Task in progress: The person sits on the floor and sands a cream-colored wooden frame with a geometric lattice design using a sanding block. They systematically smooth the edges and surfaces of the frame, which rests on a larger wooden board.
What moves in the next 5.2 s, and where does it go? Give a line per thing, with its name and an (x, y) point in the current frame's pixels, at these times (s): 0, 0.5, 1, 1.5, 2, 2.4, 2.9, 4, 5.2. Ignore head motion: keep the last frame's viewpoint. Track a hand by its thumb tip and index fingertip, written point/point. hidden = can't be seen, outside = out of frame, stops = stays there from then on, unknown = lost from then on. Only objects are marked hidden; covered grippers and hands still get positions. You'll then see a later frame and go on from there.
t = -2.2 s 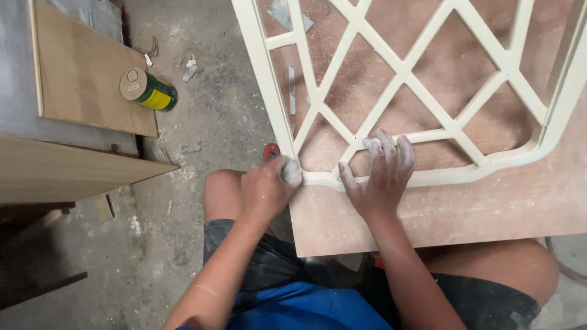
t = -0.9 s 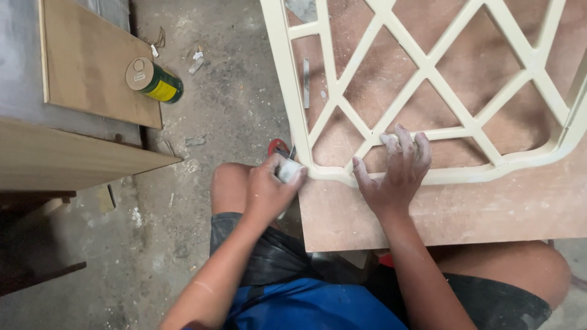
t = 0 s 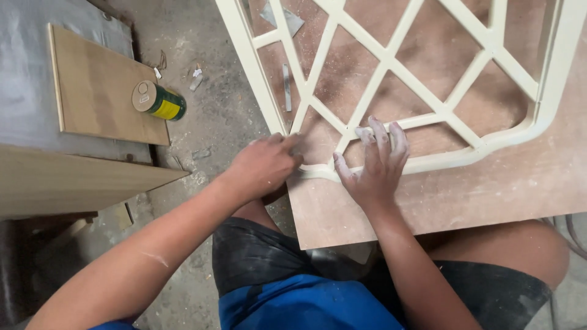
gray-white sanding block: (286, 151) (289, 151) (288, 155) (284, 149) (272, 122) (248, 76) outside outside (312, 124)
left hand: (282, 167)/(293, 163) (288, 176)/(287, 173) (290, 180)/(291, 175) (284, 175)/(289, 170) (276, 141)/(278, 139) (253, 98)/(262, 94) outside (242, 39)/(213, 35) (294, 118)/(300, 122)
right hand: (336, 155)/(359, 134) (335, 154)/(358, 132) (336, 154)/(358, 132) (336, 154)/(358, 132) (337, 156)/(360, 134) (336, 156)/(358, 134) (334, 154)/(354, 135) (331, 150)/(353, 133) (312, 126)/(327, 108)

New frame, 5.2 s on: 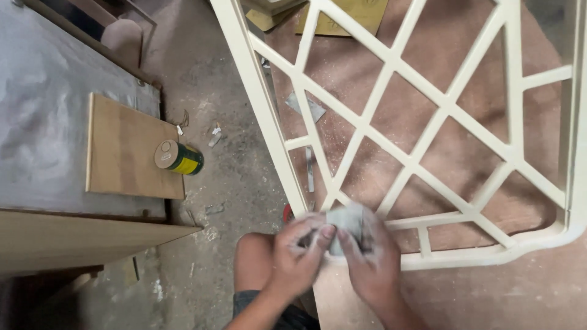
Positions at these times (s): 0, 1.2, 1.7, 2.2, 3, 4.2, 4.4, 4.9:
gray-white sanding block: (344, 229) (289, 163) (293, 179) (295, 164) (284, 134) (232, 25) (263, 135) (262, 123)
left hand: (329, 230)/(333, 229) (259, 120)/(270, 107) (259, 122)/(277, 120) (258, 122)/(279, 125) (260, 125)/(273, 124) (260, 120)/(262, 104) (263, 119)/(263, 104) (264, 121)/(274, 104)
right hand: (343, 229)/(356, 208) (285, 160)/(283, 134) (287, 180)/(284, 156) (291, 168)/(286, 141) (281, 139)/(278, 111) (221, 35)/outside (248, 135)/(253, 114) (258, 132)/(259, 104)

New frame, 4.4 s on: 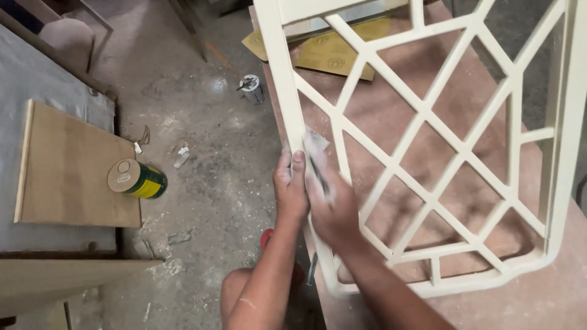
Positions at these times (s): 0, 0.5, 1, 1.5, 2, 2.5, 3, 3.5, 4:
gray-white sanding block: (316, 171) (307, 156) (405, 302) (353, 316) (330, 260) (313, 234) (317, 243) (283, 37) (370, 226)
left hand: (298, 151)/(290, 134) (296, 152)/(301, 135) (299, 231)/(333, 204) (352, 317)/(344, 304) (345, 266)/(333, 240) (317, 254)/(319, 244) (321, 267)/(329, 247) (295, 46)/(291, 45) (368, 224)/(370, 220)
right hand: (302, 170)/(302, 149) (304, 167)/(304, 138) (412, 304)/(414, 280) (394, 317)/(397, 294) (442, 263)/(479, 239) (445, 265)/(481, 241) (442, 266)/(481, 242) (445, 263)/(480, 241) (447, 260)/(477, 245)

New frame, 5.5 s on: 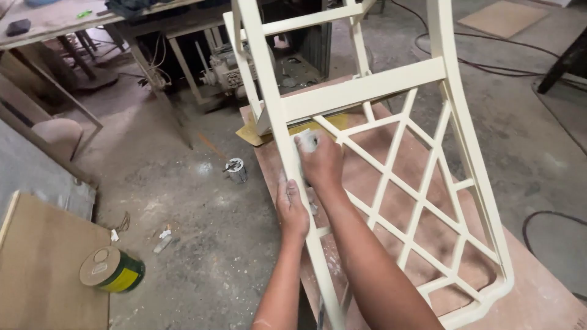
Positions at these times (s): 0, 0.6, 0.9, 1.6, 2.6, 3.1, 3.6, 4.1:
gray-white sanding block: (306, 143) (299, 131) (314, 194) (319, 217) (347, 269) (359, 264) (332, 233) (332, 237)
right hand: (296, 138)/(309, 142) (287, 130)/(300, 130) (306, 192)/(319, 193) (315, 219)/(325, 221) (335, 261)/(346, 263) (361, 248)/(346, 242) (327, 227)/(340, 217) (324, 234)/(338, 223)

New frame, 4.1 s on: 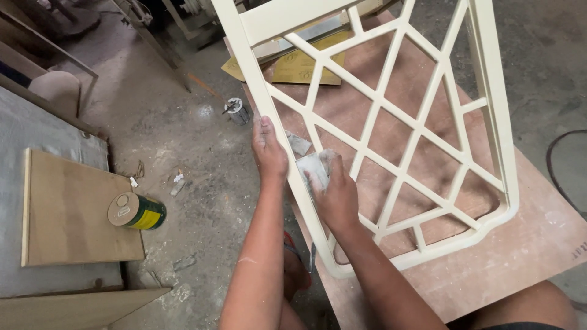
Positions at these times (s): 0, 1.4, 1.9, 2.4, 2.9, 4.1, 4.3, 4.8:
gray-white sanding block: (314, 174) (316, 174) (315, 180) (314, 179) (313, 176) (294, 127) (313, 177) (324, 211)
right hand: (304, 172)/(321, 159) (309, 165)/(322, 166) (307, 169)/(319, 175) (308, 170)/(322, 179) (310, 177)/(322, 179) (288, 127)/(301, 128) (308, 178)/(320, 180) (318, 210)/(332, 215)

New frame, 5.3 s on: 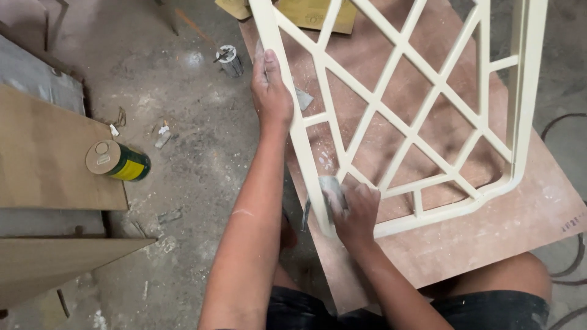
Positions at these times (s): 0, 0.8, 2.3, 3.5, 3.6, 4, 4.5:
gray-white sanding block: (333, 195) (339, 159) (339, 212) (340, 213) (342, 200) (347, 198) (366, 189)
left hand: (268, 53)/(262, 40) (266, 56)/(259, 43) (307, 170)/(310, 179) stops
right hand: (329, 192)/(337, 196) (340, 155)/(346, 160) (325, 205)/(345, 205) (326, 206)/(346, 211) (329, 193)/(350, 198) (336, 191)/(354, 197) (351, 184)/(375, 172)

